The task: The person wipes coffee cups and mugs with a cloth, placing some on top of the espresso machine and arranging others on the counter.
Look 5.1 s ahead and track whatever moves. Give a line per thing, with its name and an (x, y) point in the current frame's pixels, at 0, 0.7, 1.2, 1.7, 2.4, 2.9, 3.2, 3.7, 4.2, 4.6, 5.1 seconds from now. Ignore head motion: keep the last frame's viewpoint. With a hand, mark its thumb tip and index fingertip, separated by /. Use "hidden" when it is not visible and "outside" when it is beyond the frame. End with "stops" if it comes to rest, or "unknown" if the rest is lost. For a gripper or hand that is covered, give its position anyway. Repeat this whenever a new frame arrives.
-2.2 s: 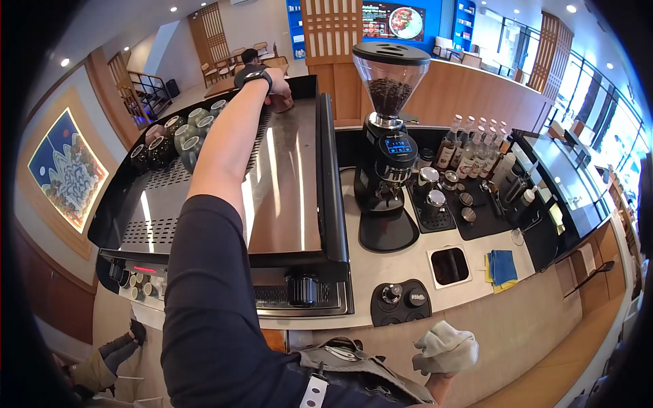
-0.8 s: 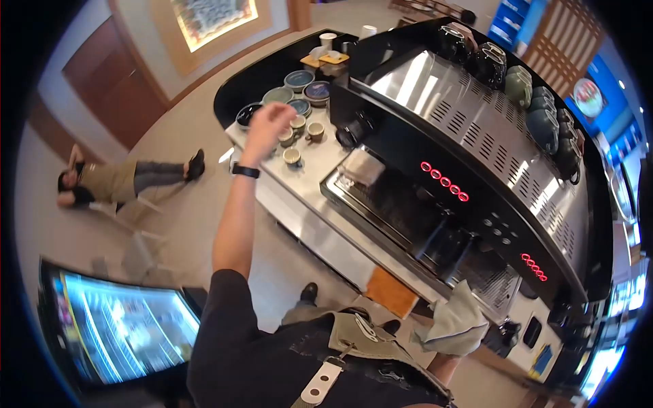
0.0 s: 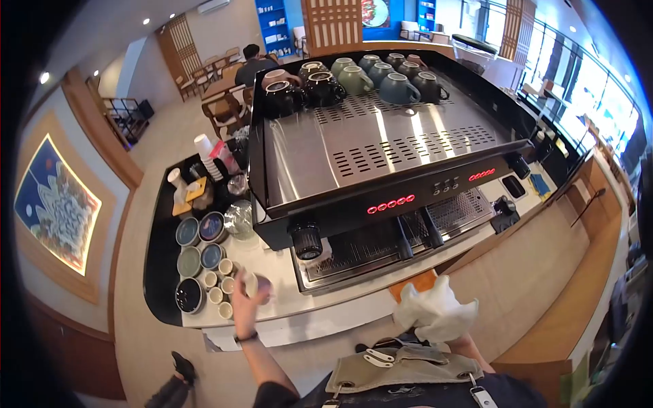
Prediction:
pale green cloth: (437, 311) (387, 329) (481, 283) (508, 273) (525, 287) (516, 284) (521, 274) (531, 256) (528, 252) (525, 257) (538, 228)
dusty pink espresso cup: (259, 289) (364, 310) (479, 272) (512, 261) (517, 264) (512, 259) (508, 254) (516, 260) (507, 242) (509, 241) (541, 81)
left hand: (266, 289)/(243, 268) (348, 301)/(368, 303) (478, 250)/(488, 251) (515, 242)/(516, 244) (522, 252)/(519, 248) (519, 274)/(518, 245) (505, 269)/(522, 248) (514, 266)/(522, 241) (521, 254)/(503, 229) (521, 259)/(508, 222) (539, 85)/(526, 56)
right hand: (415, 317)/(420, 306) (374, 344)/(369, 330) (468, 291)/(468, 284) (487, 285)/(493, 275) (511, 282)/(513, 273) (512, 277)/(507, 262) (521, 264)/(512, 253) (526, 246)/(518, 243) (518, 259)/(520, 248) (520, 243)/(513, 242) (544, 224)/(541, 216)

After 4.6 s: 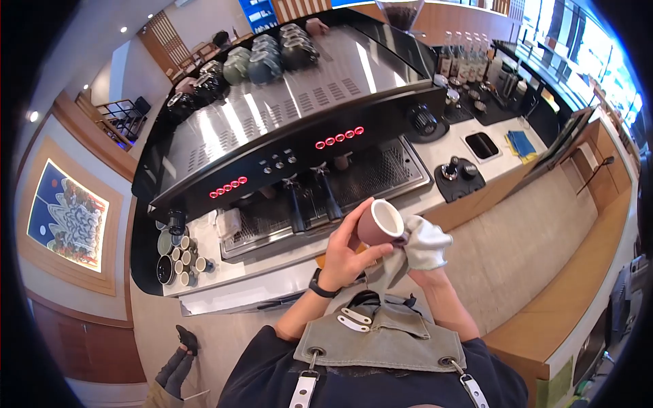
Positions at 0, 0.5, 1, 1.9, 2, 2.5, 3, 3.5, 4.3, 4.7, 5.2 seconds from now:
pale green cloth: (420, 245) (463, 204) (505, 156) (506, 143) (506, 144) (506, 148) (468, 145) (328, 270) (231, 281) (221, 274) (205, 299)
dusty pink espresso cup: (380, 223) outside (337, 12) (332, 23) (332, 22) (332, 22) (332, 22) hidden hidden hidden hidden
left hand: (390, 250)/(370, 199) (290, 6)/outside (346, 8)/(333, 8) (339, 16)/(325, 11) (328, 12)/(316, 11) (312, 27)/(313, 20) outside (272, 319)/(253, 281) (212, 303)/(217, 300) (170, 267)/(167, 263) (178, 254)/(174, 247)
right hand: (410, 225)/(401, 223) (470, 198)/(472, 186) (511, 148)/(510, 146) (510, 138)/(507, 134) (510, 139)/(508, 135) (508, 142)/(507, 139) (459, 148)/(461, 135) (315, 277)/(306, 259) (234, 258)/(224, 272) (228, 261)/(216, 258) (213, 297)/(203, 286)

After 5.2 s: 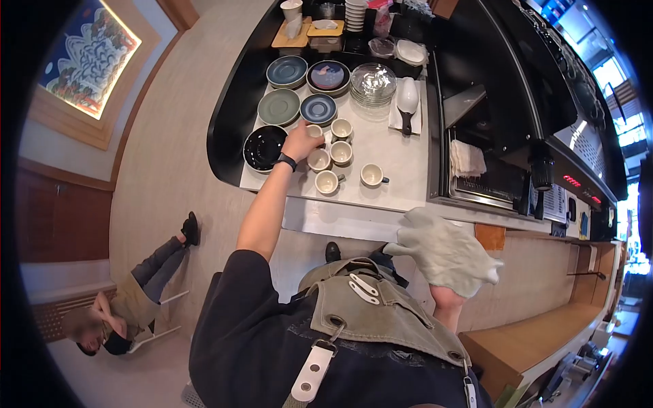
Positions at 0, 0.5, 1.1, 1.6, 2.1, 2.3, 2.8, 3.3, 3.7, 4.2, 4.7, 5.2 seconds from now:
pale green cloth: (444, 252) (466, 243) (421, 214) (425, 240) (439, 243) (435, 238) (440, 230) (430, 244) (436, 247) (432, 242) (412, 242) (448, 287)
blue espresso cup: (314, 134) (337, 171) (423, 218) (423, 230) (428, 229) (438, 231) (437, 208) (428, 234) (431, 228) (405, 237) (396, 216) (391, 141)
left hand: (323, 138)/(310, 123) (335, 175)/(351, 146) (430, 214)/(429, 197) (425, 211)/(432, 209) (433, 196)/(443, 210) (438, 213)/(447, 214) (427, 189)/(447, 187) (429, 209)/(441, 216) (431, 236)/(448, 215) (407, 264)/(405, 216) (402, 242)/(393, 199) (397, 158)/(394, 133)
right hand: (481, 259)/(462, 237) (478, 263)/(464, 222) (418, 218)/(409, 211) (406, 251)/(405, 236) (398, 249)/(421, 230) (413, 243)/(425, 225) (412, 247)/(415, 219) (408, 252)/(406, 245) (439, 239)/(440, 222) (437, 238)/(423, 215) (409, 246)/(409, 228) (467, 287)/(456, 268)

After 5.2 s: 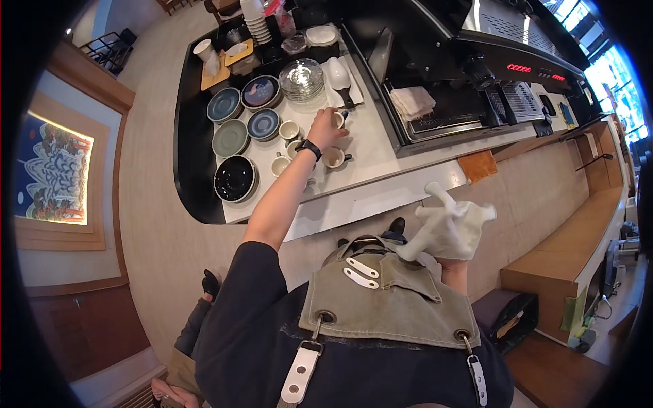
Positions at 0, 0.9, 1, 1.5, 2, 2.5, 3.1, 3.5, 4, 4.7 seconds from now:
pale green cloth: (449, 226) (455, 222) (458, 223) (385, 184) (402, 202) (464, 218) (440, 181) (343, 186) (413, 213) (526, 297)
blue espresso cup: (334, 157) (340, 157) (347, 157) (371, 183) (358, 150) (361, 138) stops
green espresso cup: (295, 183) (295, 183) (295, 183) (295, 183) (295, 183) (295, 183) (295, 185) (326, 189) (408, 201) (546, 299)
left hand: (348, 132)/(336, 112) (348, 171)/(333, 143) (351, 168)/(342, 143) (376, 202)/(377, 162) (369, 157)/(349, 137) (371, 159)/(345, 143) (310, 187)/(284, 186) (313, 181)/(331, 175) (413, 196)/(418, 187) (553, 297)/(552, 282)
right hand: (467, 218)/(448, 204) (480, 222)/(459, 203) (480, 219)/(459, 200) (383, 204)/(378, 187) (434, 196)/(415, 185) (488, 215)/(473, 199) (460, 181)/(445, 164) (347, 215)/(343, 201) (411, 210)/(404, 205) (514, 304)/(526, 287)

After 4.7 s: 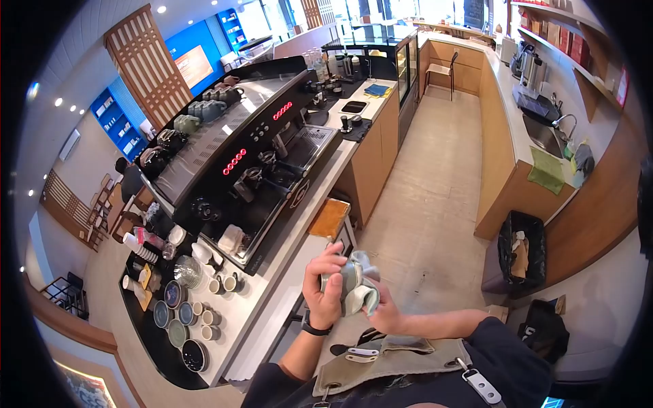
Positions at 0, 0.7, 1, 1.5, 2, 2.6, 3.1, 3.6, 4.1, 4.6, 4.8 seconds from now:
pale green cloth: (359, 286) (413, 231) (394, 189) (355, 145) (352, 124) (342, 128) (335, 116) (338, 124) (347, 110) (332, 110) (333, 111)
green espresso cup: (333, 282) (403, 218) (376, 182) (336, 130) (341, 118) (331, 125) (328, 114) (316, 117) (333, 109) (336, 129) (334, 129)
left hand: (335, 274)/(336, 262) (398, 205)/(406, 206) (367, 159)/(382, 169) (323, 122)/(333, 119) (332, 105)/(342, 108) (317, 111)/(333, 116) (318, 108)/(324, 111) (296, 118)/(308, 109) (337, 114)/(317, 107) (339, 137)/(327, 114) (336, 138)/(327, 115)
right hand: (351, 302)/(343, 282) (407, 244)/(405, 233) (387, 203)/(384, 196) (349, 156)/(348, 143) (345, 135)/(343, 131) (346, 138)/(338, 130) (332, 118)/(329, 119) (337, 133)/(329, 130) (349, 116)/(336, 115) (333, 117)/(329, 110) (332, 114)/(327, 108)

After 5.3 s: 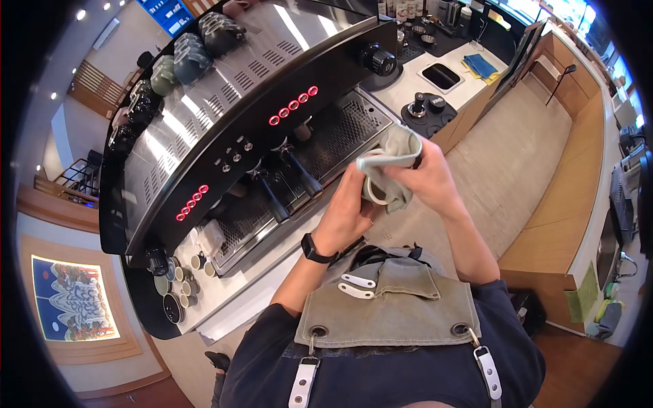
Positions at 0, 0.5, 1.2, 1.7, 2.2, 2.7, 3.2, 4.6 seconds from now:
pale green cloth: (393, 163) (411, 156) (445, 174) (389, 207) (356, 218) (441, 131) (474, 105) (461, 104)
green espresso cup: (379, 189) (380, 185) (377, 171) (371, 199) (287, 220) outside (245, 1) outside
left hand: (374, 202)/(374, 157) (385, 199)/(376, 153) (387, 202)/(376, 144) (361, 226)/(379, 168) (297, 262)/(254, 203) outside outside outside
right hand: (385, 166)/(386, 152) (402, 152)/(400, 136) (423, 212)/(418, 184) (388, 233)/(372, 199) (371, 209)/(368, 192) (460, 129)/(441, 113) (490, 101)/(474, 91) (482, 92)/(446, 85)

